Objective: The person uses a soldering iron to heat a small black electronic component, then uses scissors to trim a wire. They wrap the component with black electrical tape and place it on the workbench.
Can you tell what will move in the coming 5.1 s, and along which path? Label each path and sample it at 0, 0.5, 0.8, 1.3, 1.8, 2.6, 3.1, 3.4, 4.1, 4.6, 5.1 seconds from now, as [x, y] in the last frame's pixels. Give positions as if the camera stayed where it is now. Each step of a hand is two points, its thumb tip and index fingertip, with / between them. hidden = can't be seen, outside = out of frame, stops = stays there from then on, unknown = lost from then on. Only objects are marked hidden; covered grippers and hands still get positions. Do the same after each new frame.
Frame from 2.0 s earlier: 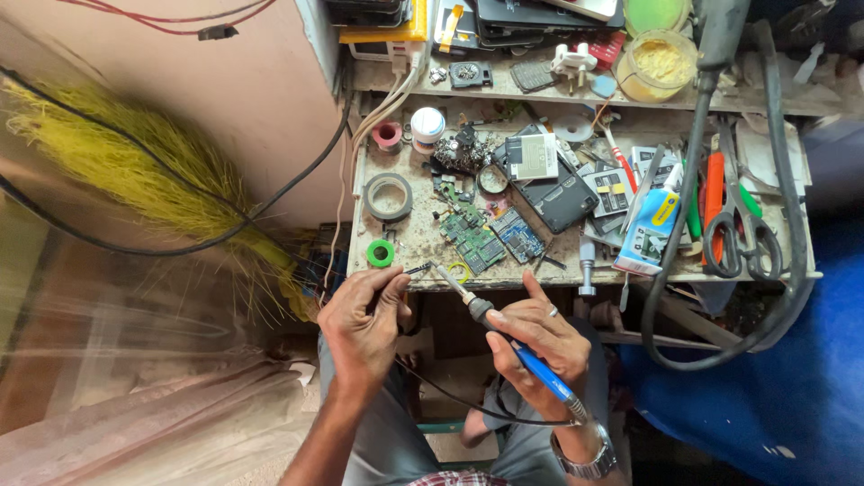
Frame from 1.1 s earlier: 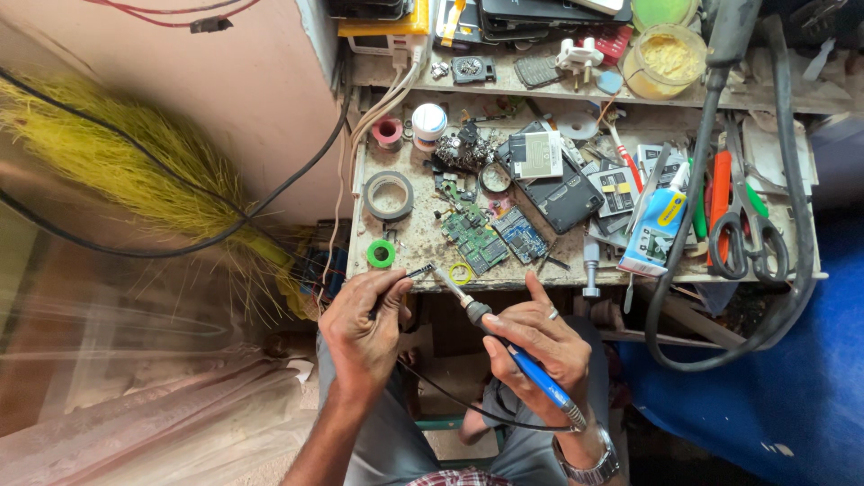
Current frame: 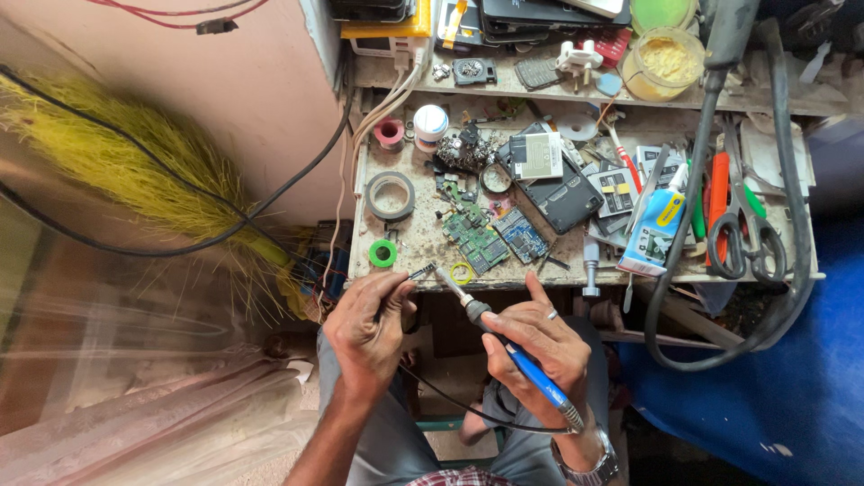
blue soldering iron: [514, 352] [526, 352] [525, 360] [526, 366] [512, 369] [504, 368] [511, 368] [510, 350] [479, 377] [475, 399] [484, 382]
small black component: [420, 273] [413, 275] [411, 276] [407, 287] [402, 290] [400, 290] [402, 291] [415, 320] [429, 380] [439, 407] [420, 388]
left hand: [408, 284]/[402, 273] [396, 287]/[393, 274] [395, 282]/[393, 274] [384, 290]/[388, 288] [379, 296]/[382, 290] [379, 297]/[380, 292] [378, 299]/[381, 293] [391, 326]/[391, 316] [405, 378]/[409, 371] [415, 422]/[415, 423] [393, 382]/[395, 373]
right hand: [490, 336]/[489, 316] [502, 332]/[504, 312] [501, 342]/[501, 320] [501, 346]/[503, 326] [489, 353]/[486, 335] [480, 356]/[480, 339] [486, 353]/[488, 332] [470, 353]/[478, 317] [455, 378]/[461, 366] [456, 391]/[463, 389] [450, 390]/[462, 364]

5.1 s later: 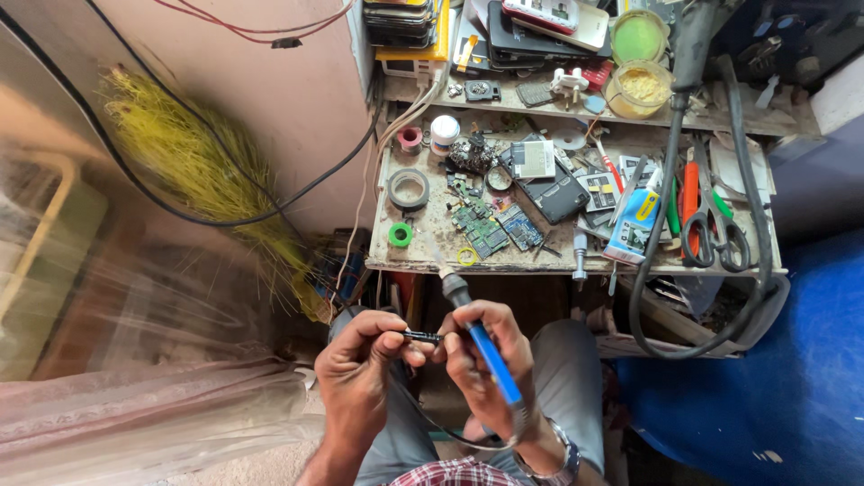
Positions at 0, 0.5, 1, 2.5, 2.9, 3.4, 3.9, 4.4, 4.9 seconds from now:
blue soldering iron: [477, 329] [473, 337] [475, 340] [531, 319] [489, 325] [489, 329] [483, 316] [497, 311] [486, 329]
small black component: [423, 336] [437, 344] [435, 340] [430, 325] [440, 333] [438, 334] [433, 327] [412, 266] [413, 257]
left hand: [400, 333]/[402, 326] [410, 352]/[412, 344] [419, 354]/[420, 340] [416, 337]/[416, 321] [423, 344]/[425, 325] [423, 343]/[425, 328] [418, 342]/[414, 325] [398, 274]/[396, 262] [400, 266]/[396, 252]
right hand: [448, 338]/[459, 313] [450, 337]/[461, 319] [453, 333]/[467, 328] [497, 321]/[520, 303] [456, 339]/[473, 312] [456, 340]/[475, 311] [454, 330]/[468, 303] [485, 311]/[496, 266] [469, 317]/[466, 293]

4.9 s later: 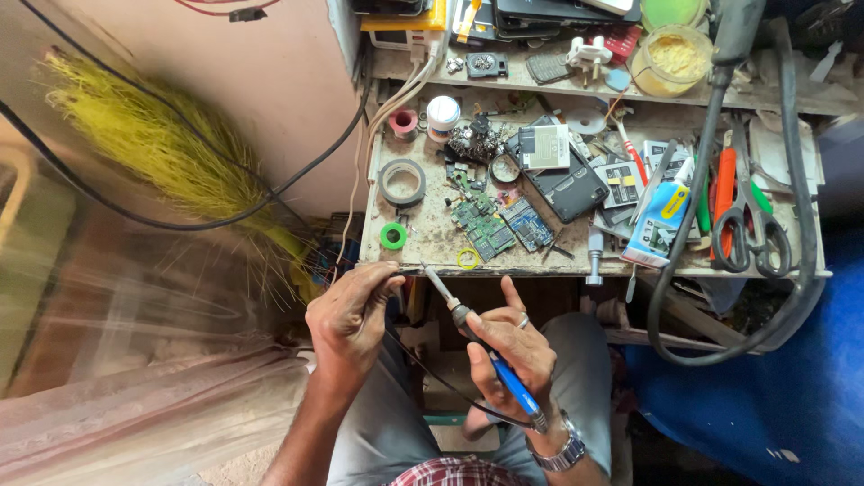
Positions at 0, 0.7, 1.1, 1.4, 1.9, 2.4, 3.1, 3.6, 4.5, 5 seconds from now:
blue soldering iron: [491, 355] [486, 356] [482, 362] [484, 363] [483, 363] [482, 362] [548, 368] [518, 370] [522, 358] [529, 349]
small black component: [409, 270] [410, 271] [409, 273] [408, 274] [409, 273] [407, 272] [399, 276] [440, 341] [450, 337] [458, 329]
left hand: [394, 280]/[389, 266] [397, 281]/[393, 265] [397, 280]/[393, 264] [398, 278]/[393, 264] [399, 279]/[392, 266] [398, 279]/[391, 266] [375, 280]/[382, 270] [406, 343]/[413, 326] [426, 348]/[422, 333] [430, 345]/[427, 326]
right hand: [472, 341]/[469, 313] [472, 345]/[464, 317] [466, 347]/[458, 322] [467, 347]/[461, 321] [467, 348]/[461, 323] [466, 348]/[459, 321] [523, 362]/[534, 326] [473, 369]/[492, 348] [477, 349]/[500, 337] [483, 341]/[507, 324]

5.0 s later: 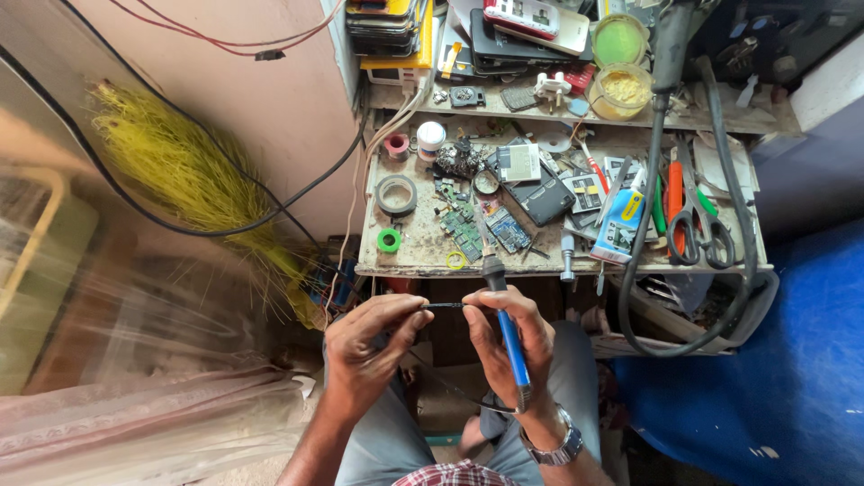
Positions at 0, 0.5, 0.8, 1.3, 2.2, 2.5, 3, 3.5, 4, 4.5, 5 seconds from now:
blue soldering iron: [504, 315] [509, 307] [522, 313] [489, 327] [416, 360] [420, 359] [419, 358] [425, 349] [415, 347] stops
small black component: [444, 305] [427, 282] [418, 260] [414, 249] stops
orange utility knife: [675, 201] [675, 201] [675, 201] [675, 201] [675, 201] [675, 201] [665, 172] [685, 162] [472, 263] [467, 272] [474, 260]
left hand: [421, 317]/[418, 300] [409, 297]/[410, 289] [404, 278]/[402, 274] [409, 291]/[400, 275] [411, 381]/[419, 366] [414, 379]/[421, 363] [411, 373]/[420, 359] [420, 363]/[430, 357] [406, 350]/[425, 351] [426, 353]/[424, 346] [412, 344]/[431, 346]
right hand: [466, 313]/[484, 293] [476, 301]/[491, 287] [492, 305]/[504, 292] [479, 331]/[474, 304] [701, 254]/[704, 242] [680, 194]/[699, 192] [668, 180]/[677, 183] [691, 153]/[690, 153] [479, 278]/[476, 260] stops

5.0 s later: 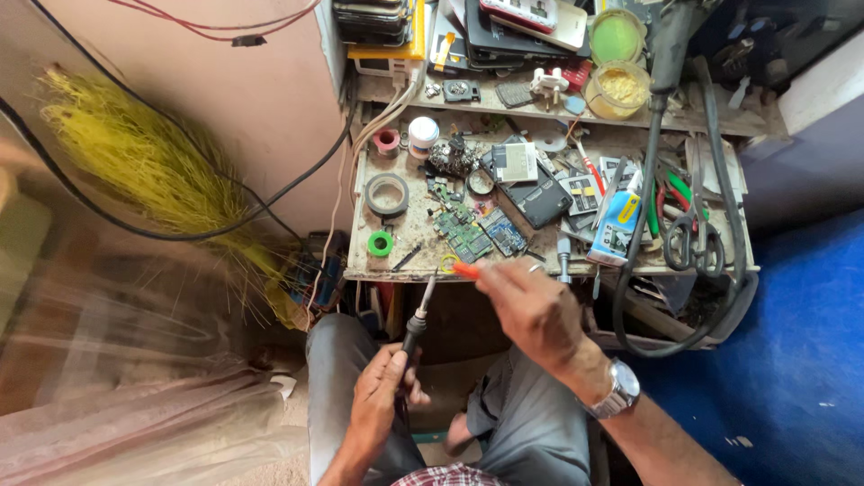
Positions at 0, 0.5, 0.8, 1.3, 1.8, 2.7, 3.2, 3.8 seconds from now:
blue soldering iron: [408, 351] [403, 357] [405, 356] [406, 348] [394, 351] [347, 393] [361, 404] outside
orange utility knife: [471, 273] [464, 275] [455, 287] [471, 266] [595, 209] [666, 221] stops
left hand: [401, 353]/[420, 354] [394, 350]/[416, 362] [395, 342]/[419, 360] [395, 342]/[417, 355] [393, 368]/[399, 351] [319, 419]/[311, 385] [332, 457]/[337, 424] outside
right hand: [480, 289]/[477, 271] [479, 288]/[473, 270] [476, 290]/[470, 274] [478, 284]/[471, 265] [593, 230]/[608, 196] [410, 393]/[405, 359] [369, 415]/[368, 397] [452, 400]/[472, 324]

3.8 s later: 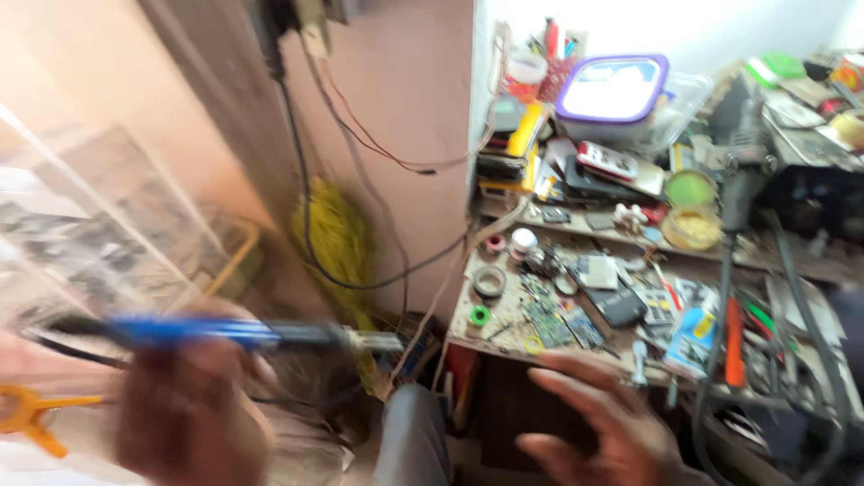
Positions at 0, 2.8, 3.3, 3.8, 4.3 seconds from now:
small black component: [499, 331] [499, 331] [499, 331] [496, 343] [504, 351]
gray-handled scissors: [790, 344] outside outside outside outside
right hand: [531, 442]/[552, 380] outside outside outside outside

